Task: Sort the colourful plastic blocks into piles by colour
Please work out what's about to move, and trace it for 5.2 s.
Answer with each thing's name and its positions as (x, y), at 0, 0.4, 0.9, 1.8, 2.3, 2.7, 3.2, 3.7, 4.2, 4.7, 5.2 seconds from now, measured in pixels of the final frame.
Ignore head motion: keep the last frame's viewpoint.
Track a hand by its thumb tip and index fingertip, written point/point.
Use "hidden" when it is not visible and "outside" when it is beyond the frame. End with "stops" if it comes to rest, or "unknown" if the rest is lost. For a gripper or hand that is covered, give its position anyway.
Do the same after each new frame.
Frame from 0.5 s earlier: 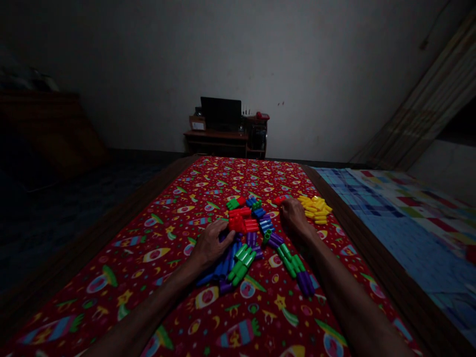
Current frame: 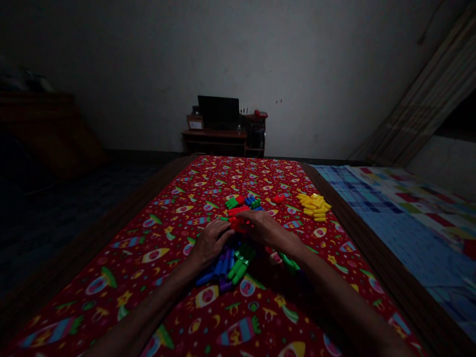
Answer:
red plastic block: (238, 222) (281, 202) hidden hidden hidden hidden hidden hidden hidden hidden hidden
red plastic block: hidden (237, 222) (237, 222) (260, 202) (281, 201) (282, 201) (282, 201) hidden hidden hidden hidden
long red plastic block: (238, 210) (238, 210) (238, 210) (238, 210) (238, 210) (238, 210) (238, 210) (238, 210) (238, 210) (238, 212) (247, 203)
right hand: (241, 229)/(232, 223) (276, 200)/(275, 198) (267, 208)/(262, 211) (265, 203)/(260, 196) (288, 200)/(285, 199) (257, 214)/(253, 215) (249, 230)/(242, 224) unknown

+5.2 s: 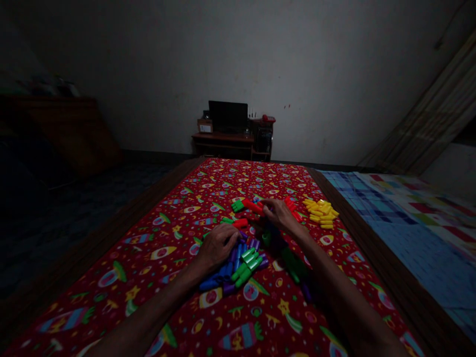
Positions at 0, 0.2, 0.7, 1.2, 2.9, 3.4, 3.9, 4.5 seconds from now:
long red plastic block: (253, 206) (252, 217) (275, 205) hidden hidden hidden hidden hidden
red plastic block: (240, 223) (240, 223) (240, 223) (240, 223) (240, 225) (248, 218) (257, 211) (283, 204)
left hand: (238, 234)/(240, 242) (236, 231)/(239, 229) (239, 234)/(241, 233) (239, 235)/(235, 229) (236, 235)/(243, 237) stops
right hand: (263, 208)/(257, 209) (262, 210)/(252, 212) (276, 204)/(270, 204) (274, 205)/(271, 207) (252, 224)/(248, 228) (251, 239)/(246, 236) (263, 213)/(259, 211) (287, 197)/(284, 198)

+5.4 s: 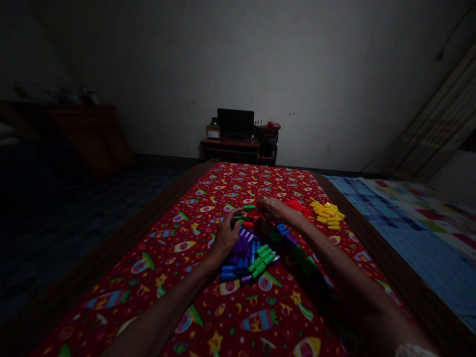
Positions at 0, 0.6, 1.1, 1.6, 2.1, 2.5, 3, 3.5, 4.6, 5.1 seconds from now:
red plastic block: (248, 225) hidden hidden (250, 223) (261, 213) (295, 193) hidden hidden hidden hidden
red plastic block: (283, 204) (301, 206) hidden hidden hidden hidden hidden hidden hidden hidden
left hand: (240, 221)/(245, 211) (250, 227)/(253, 226) (244, 226)/(250, 226) (248, 223)/(247, 223) (258, 215)/(257, 217) (253, 212)/(257, 208) (242, 210)/(248, 210) (242, 212)/(248, 213) (244, 214)/(249, 214) (232, 225)/(234, 215)
right hand: (262, 213)/(262, 215) (297, 205)/(294, 203) (308, 210)/(304, 216) (308, 211)/(303, 217) (291, 204)/(285, 201) (298, 199)/(293, 197) (309, 203)/(302, 201) (311, 206)/(307, 205) (304, 208)/(301, 213) (282, 241)/(284, 223)

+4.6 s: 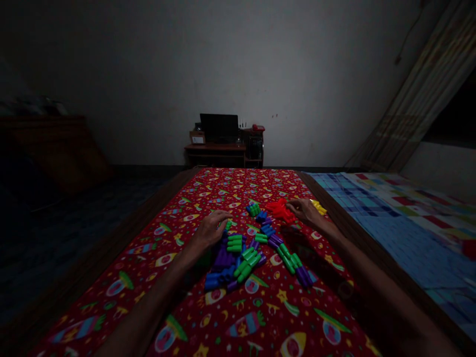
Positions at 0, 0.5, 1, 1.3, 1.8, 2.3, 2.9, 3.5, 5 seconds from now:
heap of green, blue and purple blocks: (247, 254) (242, 251) (236, 255) (233, 257) (243, 266) (246, 259) (233, 256) (228, 252) (228, 252)
purple plastic block: hidden hidden hidden hidden hidden hidden hidden (275, 256) (339, 237)
left hand: (228, 220)/(233, 219) (218, 232)/(221, 222) (207, 233)/(213, 224) (209, 234)/(215, 224) (228, 241)/(236, 230) (247, 279)/(254, 253) (274, 295)/(278, 267) (251, 273)/(251, 266) (252, 277)/(261, 264)
right hand: (287, 207)/(285, 212) (268, 242)/(269, 224) (253, 201)/(250, 203) (240, 217)/(240, 223) (273, 241)/(266, 242) (289, 277)/(276, 256) (280, 281)/(272, 271) (324, 236)/(324, 239) (329, 234)/(333, 237)

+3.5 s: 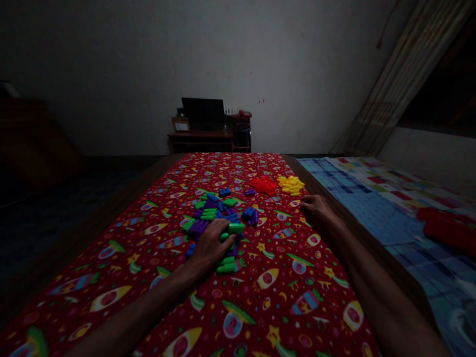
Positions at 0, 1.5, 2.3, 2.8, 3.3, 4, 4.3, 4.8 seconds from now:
purple plastic block: (254, 219) (309, 202) (307, 208) hidden hidden hidden hidden hidden
purple plastic block: (250, 192) (250, 192) (249, 195) (298, 193) hidden hidden hidden hidden
purple plastic block: hidden hidden hidden hidden hidden (268, 198) (291, 200) (282, 202)
green plastic block: hidden hidden hidden hidden hidden (267, 208) (290, 210) (272, 217)
left hand: (233, 233)/(233, 229) (233, 236)/(242, 225) (232, 237)/(242, 225) (233, 237)/(242, 226) stops
right hand: (299, 204)/(299, 207) (304, 202)/(308, 205) (247, 203)/(243, 198) (297, 200)/(292, 197) unknown

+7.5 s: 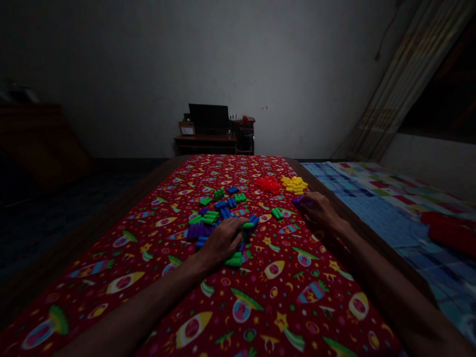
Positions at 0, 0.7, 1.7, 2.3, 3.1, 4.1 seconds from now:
purple plastic block: (203, 211) (203, 211) (304, 204) hidden hidden hidden
purple plastic block: hidden hidden hidden (240, 231) (302, 195) (308, 203)
left hand: (240, 232)/(251, 224) (239, 234)/(249, 224) (241, 233)/(251, 224) (219, 219)/(228, 205) (188, 223)/(184, 217) (229, 225)/(227, 226)

